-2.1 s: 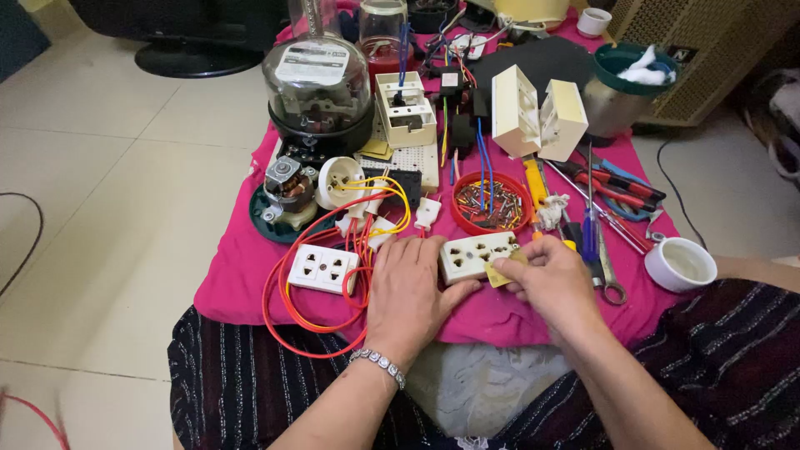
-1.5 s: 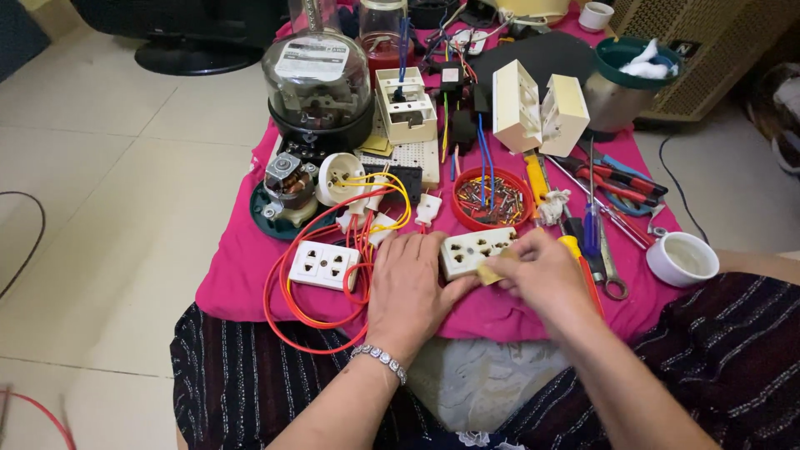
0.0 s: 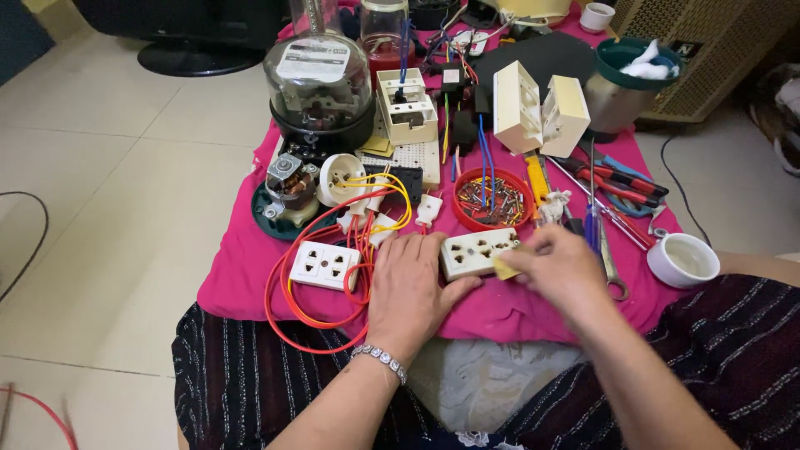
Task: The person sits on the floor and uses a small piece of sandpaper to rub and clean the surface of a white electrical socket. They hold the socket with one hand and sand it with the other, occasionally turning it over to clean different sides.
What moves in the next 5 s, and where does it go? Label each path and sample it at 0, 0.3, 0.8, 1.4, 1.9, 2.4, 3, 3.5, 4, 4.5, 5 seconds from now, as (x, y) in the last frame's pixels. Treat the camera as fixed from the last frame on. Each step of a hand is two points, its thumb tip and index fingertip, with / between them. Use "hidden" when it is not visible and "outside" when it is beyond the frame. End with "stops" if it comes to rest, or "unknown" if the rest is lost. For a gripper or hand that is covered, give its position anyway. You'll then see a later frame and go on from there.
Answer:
small piece of sandpaper: (506, 266) (481, 276) (557, 236) (532, 255) (492, 277) (484, 259) (466, 245) (471, 244) (475, 244) (479, 240) (474, 247)
right hand: (510, 260)/(526, 256) (481, 268)/(496, 265) (562, 228)/(570, 224) (535, 245)/(542, 237) (487, 270)/(506, 272) (469, 255)/(471, 242) (460, 237)/(463, 227) (471, 240)/(467, 232) (472, 259)/(470, 239) (485, 234)/(481, 234) (476, 243)/(477, 238)

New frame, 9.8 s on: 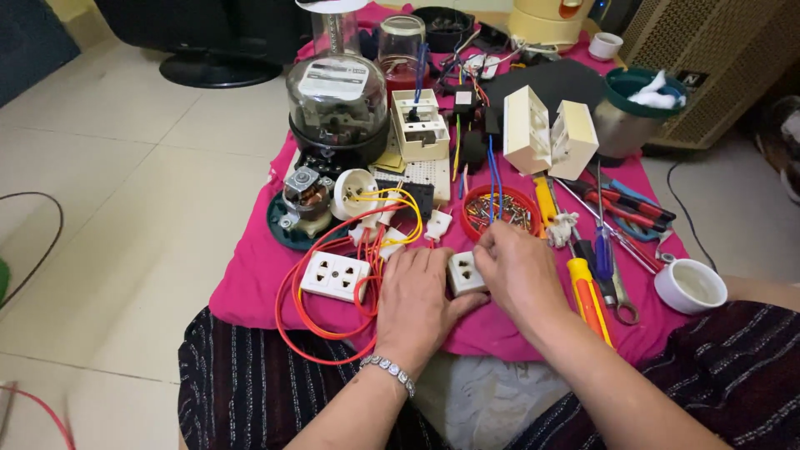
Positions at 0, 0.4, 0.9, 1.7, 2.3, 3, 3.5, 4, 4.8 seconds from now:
small piece of sandpaper: hidden hidden (482, 270) (481, 268) (473, 273) (472, 271) (466, 258) (481, 250) (447, 272)
stained white electrical socket: (469, 273) (467, 272) (470, 269) (469, 272) (467, 269) (465, 266) (462, 269) (474, 268) (470, 254)
left hand: (480, 302)/(452, 259) (478, 304)/(451, 259) (477, 300)/(449, 259) (477, 303)/(449, 258) (475, 305)/(448, 261) (473, 300)/(447, 257) (475, 301)/(446, 256) (477, 305)/(445, 249) (459, 291)/(437, 259)
right hand: (480, 253)/(486, 254) (477, 257)/(484, 259) (485, 276)/(494, 277) (487, 276)/(490, 270) (481, 276)/(482, 277) (478, 278)/(482, 276) (473, 262)/(473, 259) (486, 248)/(482, 242) (460, 279)/(463, 276)

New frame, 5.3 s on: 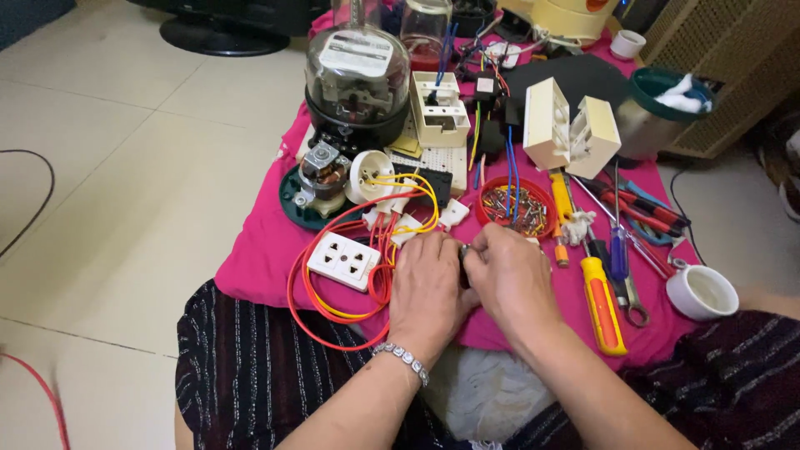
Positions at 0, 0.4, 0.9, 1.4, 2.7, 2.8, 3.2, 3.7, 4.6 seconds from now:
small piece of sandpaper: (464, 259) (465, 265) (467, 269) (474, 274) (483, 250) (482, 250) (492, 245) (506, 258) (495, 266)
stained white electrical socket: (470, 256) (469, 264) (475, 256) (480, 256) (481, 268) stops
left hand: (472, 293)/(456, 256) (477, 293)/(455, 257) (480, 295)/(456, 258) (484, 297)/(457, 258) (492, 298)/(457, 256) stops
right hand: (475, 257)/(479, 256) (474, 260)/(478, 261) (479, 267)/(484, 267) (483, 272)/(486, 274) (484, 252)/(491, 237) (487, 251)/(486, 245) (503, 251)/(493, 237) (506, 273)/(499, 249) (497, 273)/(499, 267)

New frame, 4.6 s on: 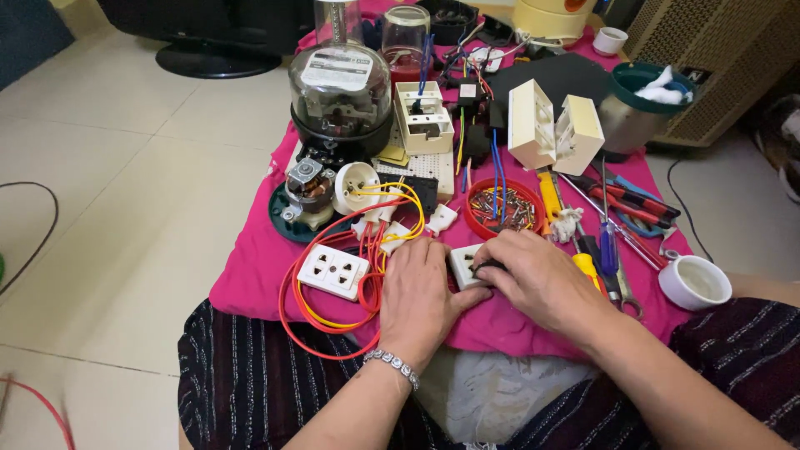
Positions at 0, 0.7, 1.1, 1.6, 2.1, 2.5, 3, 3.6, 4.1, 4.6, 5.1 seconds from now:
left hand: (485, 300)/(447, 259) (485, 300)/(446, 259) (483, 297)/(445, 258) (479, 296)/(444, 260) (479, 293)/(444, 259) (480, 297)/(445, 261) (471, 287)/(444, 264) (480, 288)/(443, 265) (470, 287)/(444, 265) (482, 288)/(445, 264) (460, 291)/(447, 263)
right hand: (484, 274)/(486, 268) (490, 276)/(491, 274) (480, 274)/(478, 272) (471, 276)/(472, 272) (474, 275)/(475, 271) (474, 278)/(476, 271) (473, 282)/(470, 272) (479, 280)/(475, 271) (467, 282)/(467, 273) (480, 282)/(477, 273) (460, 291)/(459, 283)

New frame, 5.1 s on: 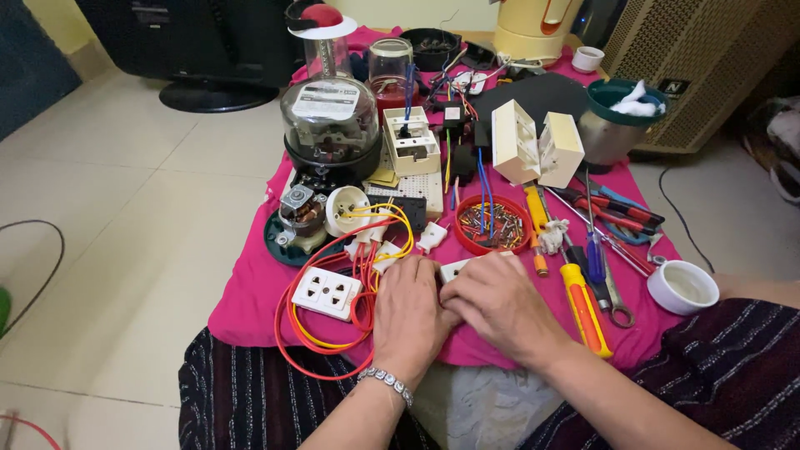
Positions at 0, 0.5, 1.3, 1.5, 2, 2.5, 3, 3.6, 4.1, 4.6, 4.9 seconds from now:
small piece of sandpaper: hidden hidden (497, 254) (468, 283) (468, 277) (479, 249) (465, 273) (465, 263) (466, 251) (468, 253) (453, 271)
stained white electrical socket: (455, 271) (456, 277) (474, 278) (455, 280) (454, 287) (468, 282) (455, 287) (464, 285) (476, 280) (467, 279) (459, 287)
left hand: (451, 305)/(436, 278) (472, 307)/(438, 277) (475, 313)/(436, 273) (474, 310)/(436, 275) (476, 311)/(436, 277) (478, 314)/(437, 275) (476, 312)/(436, 276) stops
right hand: (449, 305)/(448, 297) (459, 291)/(455, 286) (489, 260)/(488, 251) (461, 286)/(458, 278) (457, 285)/(454, 276) (466, 256)/(468, 250) (453, 285)/(454, 275) (461, 264)/(465, 260) (476, 260)/(476, 254) (478, 254)/(472, 253) (476, 282)/(453, 260)

